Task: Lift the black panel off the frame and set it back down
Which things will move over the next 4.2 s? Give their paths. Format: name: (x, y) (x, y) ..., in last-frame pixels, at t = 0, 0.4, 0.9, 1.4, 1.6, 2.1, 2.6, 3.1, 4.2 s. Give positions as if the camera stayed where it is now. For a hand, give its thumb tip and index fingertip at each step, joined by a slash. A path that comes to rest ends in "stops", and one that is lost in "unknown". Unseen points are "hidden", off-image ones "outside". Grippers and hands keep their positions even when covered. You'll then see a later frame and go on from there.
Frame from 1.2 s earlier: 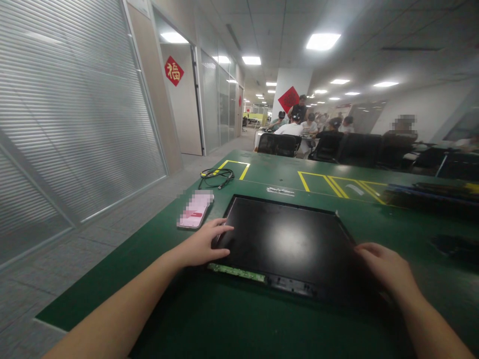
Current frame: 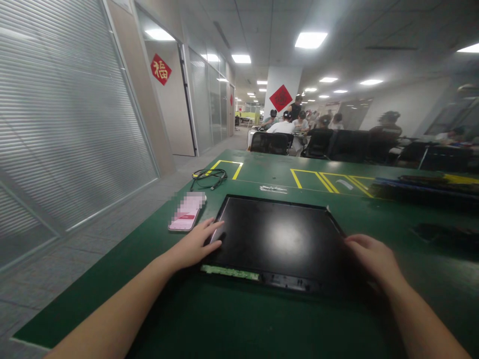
black flat display panel: (283, 241) (283, 241) (280, 238) (280, 236) (280, 236) (280, 234) (281, 232) stops
left hand: (220, 243)/(224, 224) (212, 237)/(222, 224) (213, 233)/(221, 218) (217, 230)/(217, 220) (217, 229)/(215, 223) (218, 225)/(213, 218) (220, 227)/(217, 216) (220, 228)/(224, 216) (223, 229)/(225, 213)

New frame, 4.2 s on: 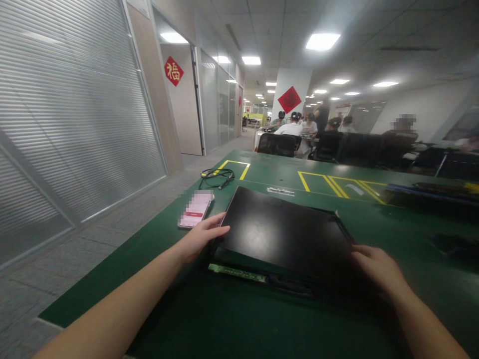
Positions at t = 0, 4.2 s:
black flat display panel: (288, 231) (391, 233)
left hand: (232, 228)/(234, 213) (237, 255)/(241, 236)
right hand: (352, 252)/(348, 250) (416, 259)/(429, 254)

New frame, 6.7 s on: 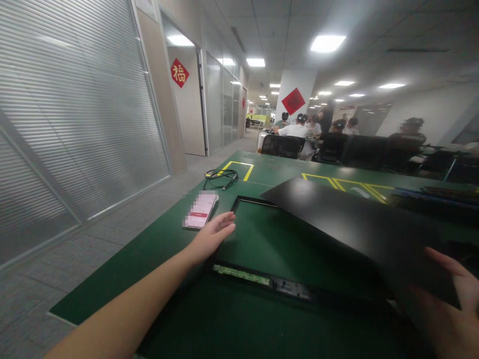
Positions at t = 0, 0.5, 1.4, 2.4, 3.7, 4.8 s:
black flat display panel: (361, 233) (322, 232) (285, 226) (293, 234) stops
left hand: (237, 226)/(236, 214) (231, 218)/(235, 212) (214, 213)/(223, 198) (229, 232)/(228, 215) (231, 235)/(232, 219) (235, 233)/(237, 215)

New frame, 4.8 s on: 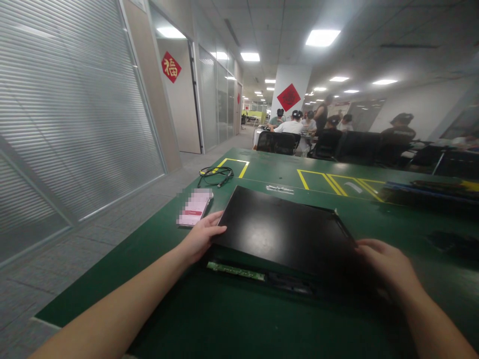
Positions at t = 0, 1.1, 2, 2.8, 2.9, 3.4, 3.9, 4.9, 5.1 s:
left hand: (229, 230)/(231, 212) (227, 232)/(225, 222) (227, 237)/(226, 228) (228, 237)/(226, 228) (228, 237)/(228, 227) (224, 259)/(234, 234) (222, 261)/(237, 243) (224, 234)/(228, 226) (220, 230)/(227, 225)

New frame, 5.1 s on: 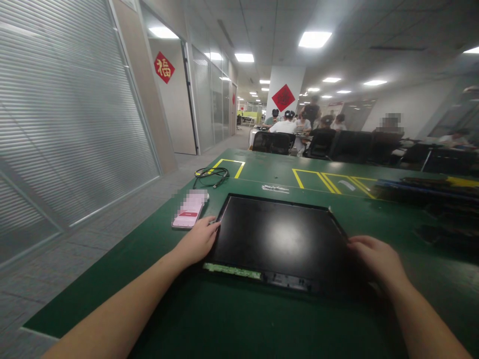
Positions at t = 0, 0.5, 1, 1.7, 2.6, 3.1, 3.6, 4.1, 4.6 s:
black flat display panel: (284, 241) (284, 241) (284, 241) (283, 240) (283, 236) (283, 233) (283, 232) (284, 233) (283, 228)
left hand: (216, 231)/(223, 225) (212, 233)/(224, 226) (212, 233)/(223, 223) (212, 231)/(223, 217) (217, 226)/(218, 211) (222, 223)/(218, 210) (222, 225)/(227, 217) (227, 234)/(229, 223) (226, 227)/(229, 213)

